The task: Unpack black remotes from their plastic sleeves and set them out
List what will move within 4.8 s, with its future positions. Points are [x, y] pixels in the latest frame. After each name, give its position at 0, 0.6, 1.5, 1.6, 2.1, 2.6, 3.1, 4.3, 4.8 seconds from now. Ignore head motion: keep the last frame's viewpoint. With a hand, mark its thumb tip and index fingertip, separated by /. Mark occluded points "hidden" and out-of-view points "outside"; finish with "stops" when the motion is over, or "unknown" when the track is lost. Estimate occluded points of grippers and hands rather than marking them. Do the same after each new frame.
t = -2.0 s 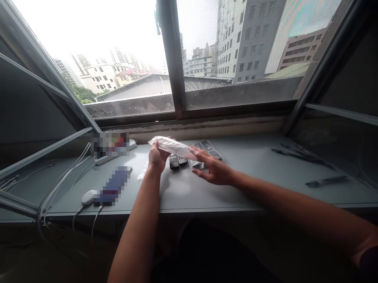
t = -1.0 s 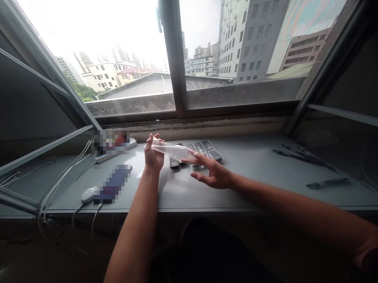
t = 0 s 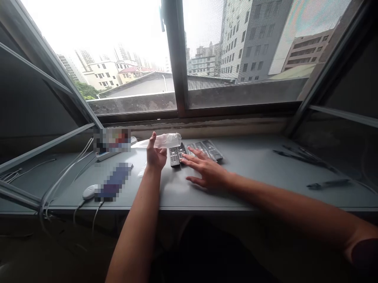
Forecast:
black remote: [182, 153] [185, 164] [190, 176] [191, 173] [196, 153] [204, 152] [203, 151] [202, 142] [208, 145]
left hand: [155, 132]/[157, 135] [159, 133]/[160, 135] [159, 134]/[159, 137] [159, 134]/[159, 137] [158, 136]/[157, 136] [160, 136]/[158, 137] [161, 136]/[159, 138] [161, 136]/[161, 138] [169, 137]/[168, 139]
right hand: [188, 179]/[179, 161] [190, 185]/[180, 172] [191, 202]/[188, 204] [189, 194]/[189, 198] [197, 157]/[196, 144] [204, 149]/[195, 150] [205, 148]/[196, 149] [207, 146]/[198, 147] [208, 145]/[198, 145]

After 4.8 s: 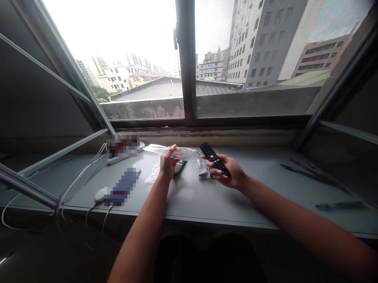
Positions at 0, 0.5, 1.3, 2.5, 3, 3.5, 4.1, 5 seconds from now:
black remote: [215, 160] [213, 159] [212, 153] [208, 156] [212, 154] [212, 155] [209, 153] [207, 153]
right hand: [214, 156]/[204, 155] [213, 154]/[205, 155] [211, 146]/[205, 149] [209, 150]/[200, 153] [213, 149]/[204, 151] [213, 148]/[205, 150] [210, 150]/[203, 150] [209, 151]/[201, 152]

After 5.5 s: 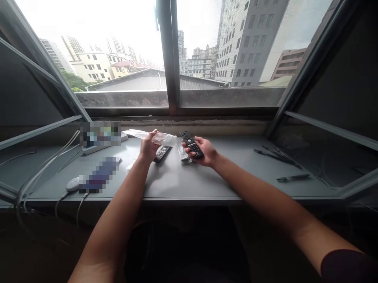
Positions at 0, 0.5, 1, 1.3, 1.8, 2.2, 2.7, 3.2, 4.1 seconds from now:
clear plastic sleeve: [151, 137] [151, 136] [149, 136] [151, 136] [151, 135] [150, 134] [158, 136] [156, 134] [167, 131]
black remote: [191, 145] [187, 141] [185, 139] [187, 138] [182, 140] [180, 141] [179, 141] [175, 142] [174, 143]
left hand: [157, 130]/[157, 133] [152, 129]/[151, 131] [150, 130]/[148, 132] [152, 132]/[152, 131] [162, 132]/[161, 131] [159, 133]/[158, 132] [173, 136]/[169, 130] [178, 138]/[176, 135] unknown
right hand: [193, 138]/[185, 139] [186, 145]/[184, 137] [192, 143]/[183, 133] [193, 142]/[185, 134] [190, 145]/[182, 138] [190, 145]/[182, 136] [188, 147]/[185, 130] [180, 153]/[184, 142] [179, 158]/[178, 141]

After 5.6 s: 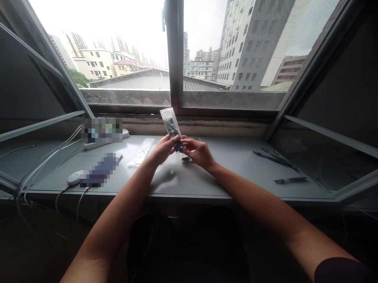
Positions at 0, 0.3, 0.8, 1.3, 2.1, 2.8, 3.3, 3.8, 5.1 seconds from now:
clear plastic sleeve: [172, 128] [167, 136] [170, 137] [173, 139] [172, 143] [167, 138] [171, 137] [175, 144] [178, 149]
black remote: [174, 135] [169, 140] [172, 140] [174, 142] [172, 145] [165, 136] [171, 136] [175, 145] [177, 150]
left hand: [179, 135]/[181, 136] [170, 130]/[170, 130] [170, 129]/[173, 131] [169, 132]/[174, 132] [168, 131]/[171, 132] [162, 131]/[166, 131] [171, 130]/[172, 131] [174, 133]/[174, 137] [178, 150]/[178, 141]
right hand: [181, 151]/[180, 142] [179, 155]/[178, 138] [183, 154]/[178, 139] [182, 156]/[177, 139] [180, 158]/[174, 142] [184, 158]/[178, 137] [176, 153]/[177, 157] [180, 158]/[178, 159] [188, 144]/[187, 145]

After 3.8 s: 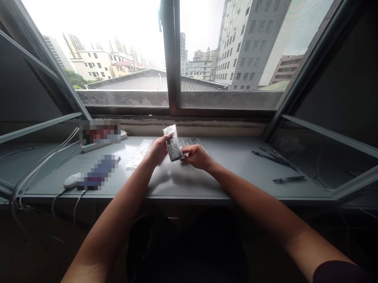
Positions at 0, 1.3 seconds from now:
left hand: [172, 134]/[172, 137] [176, 151]/[176, 142]
right hand: [178, 159]/[177, 160] [186, 144]/[185, 145]

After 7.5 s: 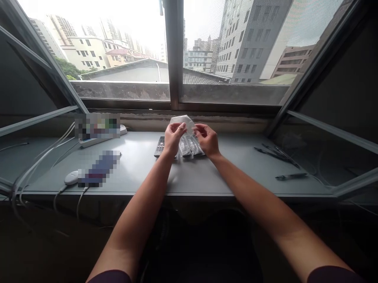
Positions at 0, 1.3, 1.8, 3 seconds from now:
clear plastic sleeve: [184, 127] [183, 127] [185, 126] [174, 132]
left hand: [185, 123]/[179, 125] [186, 126]/[182, 129] [178, 125]/[181, 128] [161, 127]/[169, 125]
right hand: [194, 130]/[194, 127] [189, 139]/[185, 133] [185, 144]/[181, 139] [184, 143]/[179, 134]

